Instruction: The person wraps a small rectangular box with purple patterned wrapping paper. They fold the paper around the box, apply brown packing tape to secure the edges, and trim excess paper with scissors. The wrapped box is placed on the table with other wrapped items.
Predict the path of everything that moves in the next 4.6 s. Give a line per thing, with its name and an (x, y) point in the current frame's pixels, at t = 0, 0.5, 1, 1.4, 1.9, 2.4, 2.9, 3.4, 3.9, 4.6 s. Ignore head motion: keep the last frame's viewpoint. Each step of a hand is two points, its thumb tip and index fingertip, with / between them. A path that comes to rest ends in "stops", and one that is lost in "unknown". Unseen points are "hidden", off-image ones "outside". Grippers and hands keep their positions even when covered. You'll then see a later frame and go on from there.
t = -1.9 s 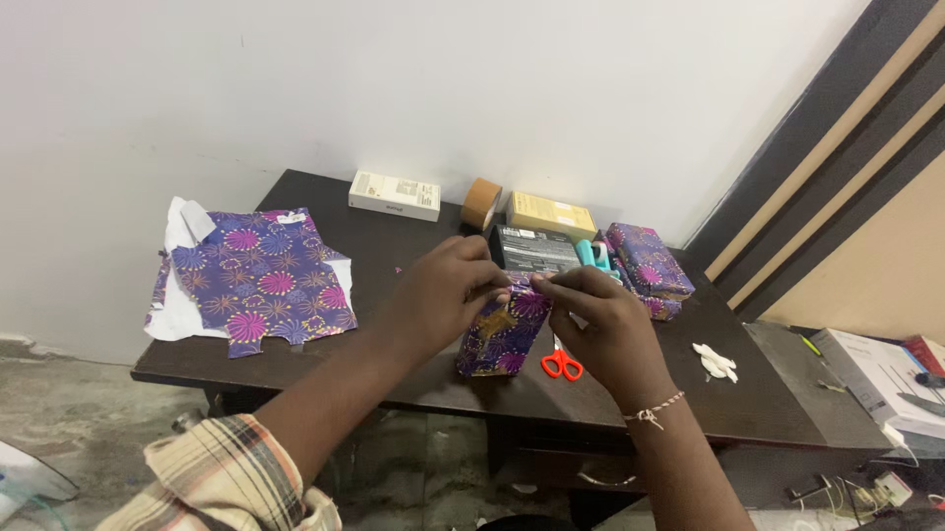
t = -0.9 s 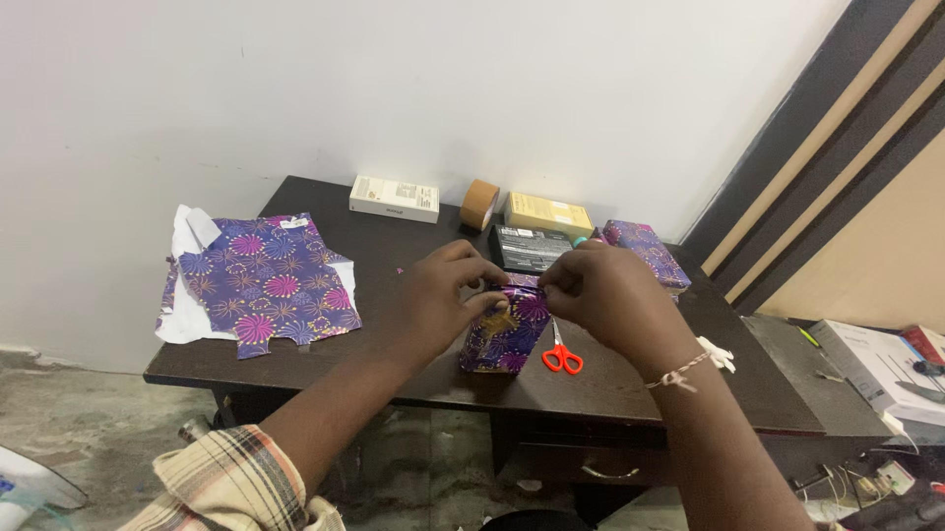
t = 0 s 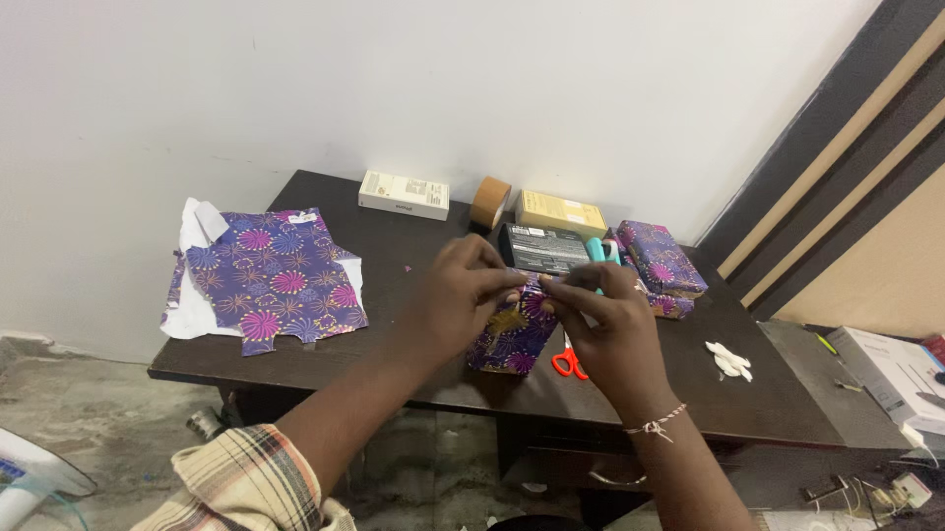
small box in purple patterned paper: (514, 330) (471, 317) (443, 307) (443, 300) (444, 303) (440, 303) (442, 292) stops
brown packing tape roll: (490, 202) (490, 202) (490, 202) (490, 202) (491, 209) (489, 220) (482, 223) (472, 221) (489, 226) (483, 226)
left hand: (505, 301)/(524, 279) (486, 253)/(487, 244) (462, 252)/(470, 249) (459, 246)/(465, 244) (451, 251)/(454, 251) (473, 256)/(459, 215) (471, 238)/(463, 245) (463, 220)/(454, 239) (482, 250)/(469, 234) (465, 224)/(460, 237)
right hand: (547, 304)/(542, 280) (506, 261)/(507, 261) (470, 255)/(473, 253) (484, 229)/(486, 231) (481, 233)/(504, 214) (519, 208)/(512, 215) (502, 208)/(495, 206) (489, 248)/(494, 234) (505, 208)/(502, 229) (487, 248)/(491, 237)

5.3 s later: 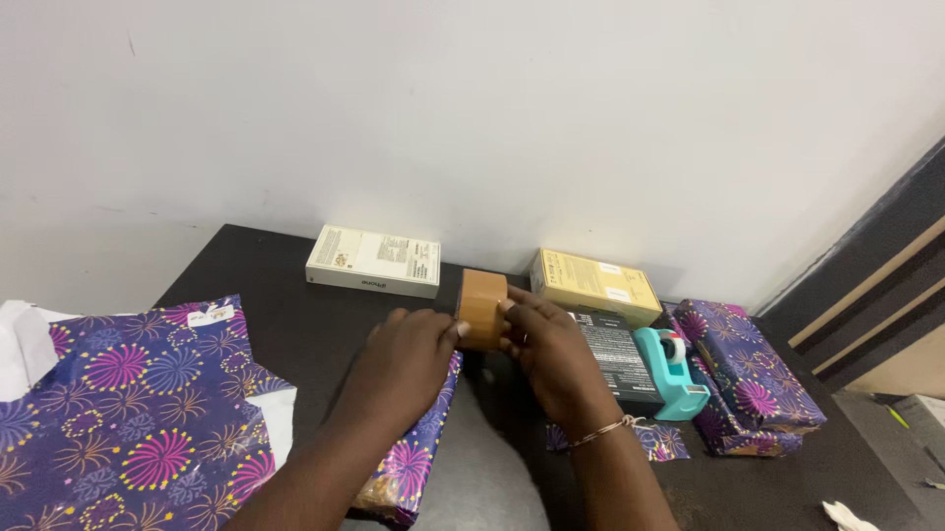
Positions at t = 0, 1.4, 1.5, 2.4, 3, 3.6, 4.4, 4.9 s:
brown packing tape roll: (481, 310) (462, 300) (457, 299) (481, 311) (472, 300) (477, 312) stops
left hand: (462, 329)/(446, 348) (449, 325)/(443, 336) (449, 324)/(443, 335) (443, 322)/(443, 330) (457, 334)/(443, 334) (450, 333)/(438, 317) (467, 336)/(455, 271) (481, 348)/(467, 276)
right hand: (505, 299)/(491, 297) (484, 325)/(494, 298) (492, 320)/(496, 303) (480, 349)/(498, 340) (480, 334)/(493, 329) (490, 330)/(507, 315) (490, 335)/(496, 294) (502, 310)/(508, 278)

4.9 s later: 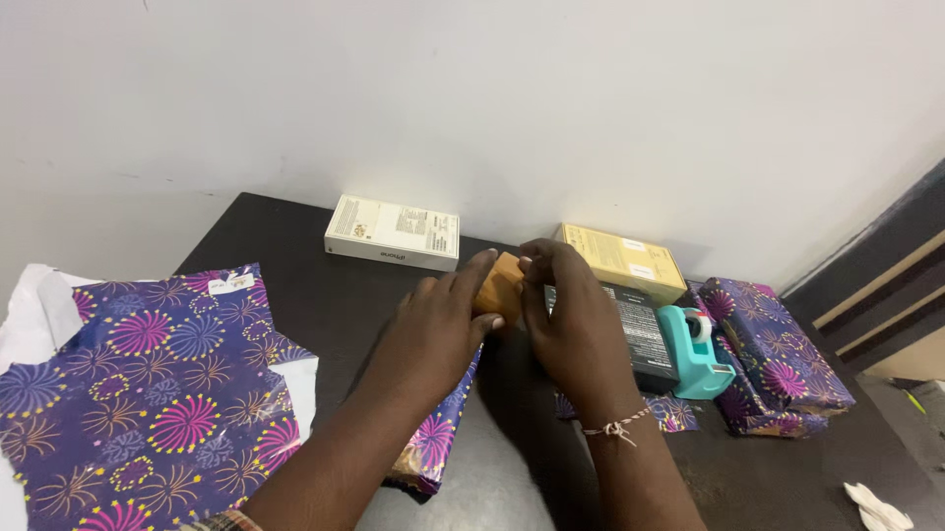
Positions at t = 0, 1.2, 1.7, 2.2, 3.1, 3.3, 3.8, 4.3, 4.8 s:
small box in purple patterned paper: (440, 416) (437, 416) (444, 416) (441, 419) (439, 415) (440, 417) (438, 429) stops
orange-handled scissors: hidden hidden hidden hidden outside outside outside (612, 436) (598, 360)
left hand: (501, 326)/(488, 253) (463, 305)/(469, 271) (470, 307)/(458, 249) (482, 310)/(492, 272) (481, 291)/(473, 283) (484, 293)/(475, 282) (484, 296)/(475, 289) (480, 296)/(472, 293) (476, 299)/(468, 298)
right hand: (524, 287)/(532, 255) (491, 314)/(504, 262) (491, 314)/(501, 300) (512, 298)/(509, 282) (656, 412)/(672, 411) outside outside (628, 460)/(642, 431) (602, 381)/(616, 368)

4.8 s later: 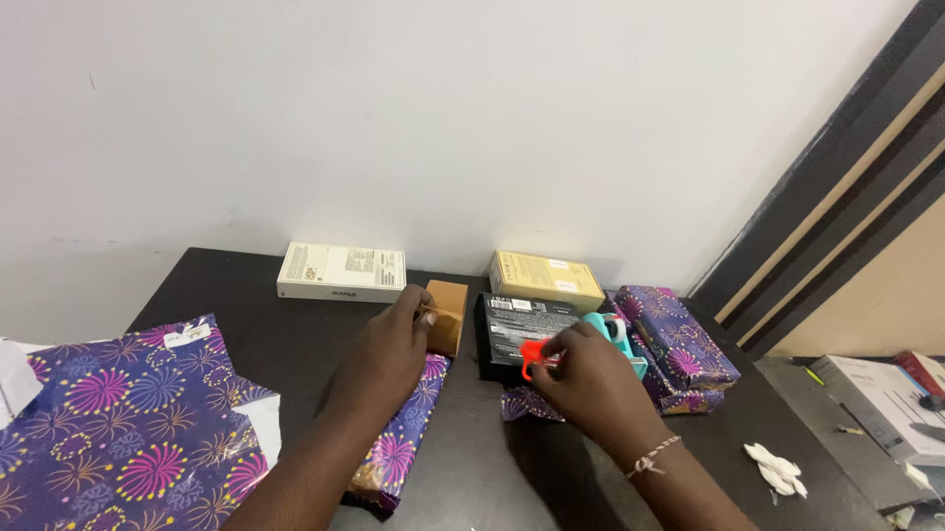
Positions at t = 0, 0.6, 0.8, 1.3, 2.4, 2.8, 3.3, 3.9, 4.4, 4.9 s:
orange-handled scissors: (534, 354) (530, 361) (513, 333) (493, 323) (486, 320) (491, 317) (538, 319) hidden hidden (515, 338)
small piece of brown tape: hidden hidden hidden hidden hidden hidden (456, 299) (455, 305) (449, 298) (456, 280)
left hand: (428, 315)/(422, 315) (431, 309)/(423, 307) (427, 310)/(424, 305) (426, 314)/(424, 306) (433, 315)/(425, 287) (439, 318)/(426, 289) (434, 324)/(423, 291) (438, 320)/(427, 288) (433, 320)/(419, 285) (435, 328)/(413, 290)
right hand: (540, 371)/(552, 360) (527, 383)/(556, 361) (517, 370)/(537, 335) (507, 353)/(518, 314) (502, 345)/(512, 312) (509, 336)/(517, 308) (554, 329)/(557, 327) (477, 313)/(485, 272) (458, 300)/(461, 297) (462, 281)/(464, 274)

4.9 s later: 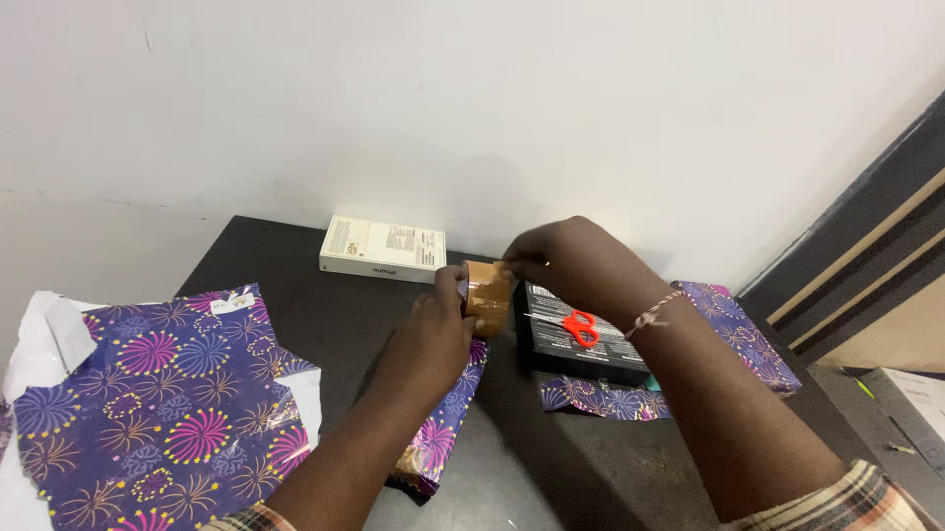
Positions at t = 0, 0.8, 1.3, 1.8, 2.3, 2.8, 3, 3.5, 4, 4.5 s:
small box in purple patterned paper: (443, 416) (443, 410) (485, 360) (485, 373) (483, 385) (473, 382) (472, 380) (471, 377) (477, 406) (476, 413)
brown packing tape roll: (487, 298) (480, 286) (500, 282) (500, 282) hidden hidden hidden hidden hidden hidden
small piece of brown tape: (502, 268) (515, 297) (536, 288) (571, 314) (555, 323) (511, 312) (501, 316) (495, 300) (525, 291) (524, 298)
left hand: (476, 318)/(455, 276) (460, 328)/(450, 262) (490, 304)/(487, 278) (493, 332)/(506, 309) (507, 355)/(508, 327) (493, 346)/(453, 231) (488, 346)/(459, 241) (472, 342)/(451, 298) (477, 331)/(445, 321) (467, 323)/(432, 301)
right hand: (509, 271)/(510, 264) (479, 340)/(510, 296) (524, 333)/(582, 282) (587, 317)/(565, 314) (558, 337)/(561, 256) (519, 320)/(487, 238) (510, 324)/(483, 248) (507, 312)/(505, 233) (535, 306)/(581, 252) (520, 313)/(564, 263)

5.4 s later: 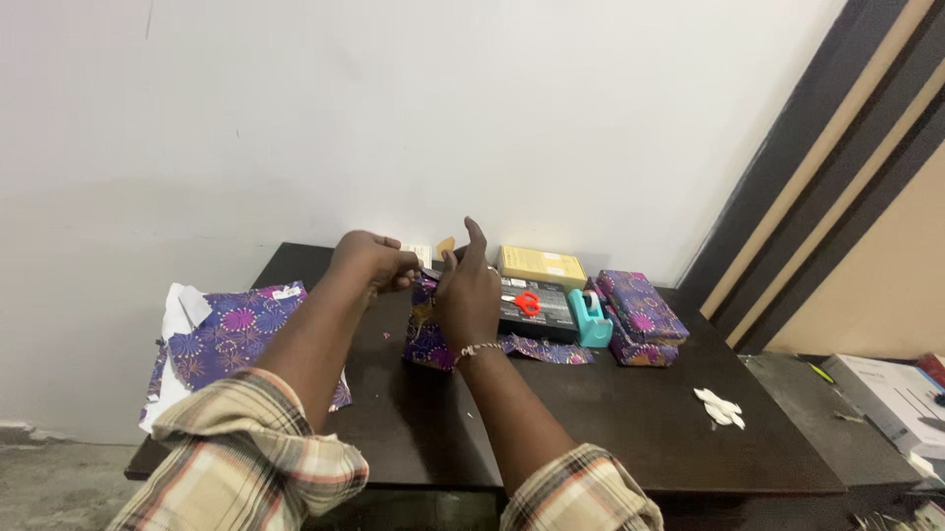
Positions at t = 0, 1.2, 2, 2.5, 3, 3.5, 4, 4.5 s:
small piece of brown tape: (444, 246) (443, 246) (440, 245) (461, 254) (440, 278) (438, 278) (435, 275) (440, 286)
left hand: (415, 260)/(403, 252) (415, 268)/(403, 282) (417, 281)/(418, 266) (413, 283)/(420, 273) (411, 289)/(423, 277) (415, 288)/(418, 274) (415, 291)/(426, 261) (412, 294)/(428, 276)
right hand: (447, 255)/(473, 222) (445, 255)/(471, 221) (443, 251)/(483, 217) (462, 252)/(461, 219) (440, 273)/(433, 240) (435, 268)/(432, 243) (438, 274)/(430, 249) (453, 286)/(455, 260)

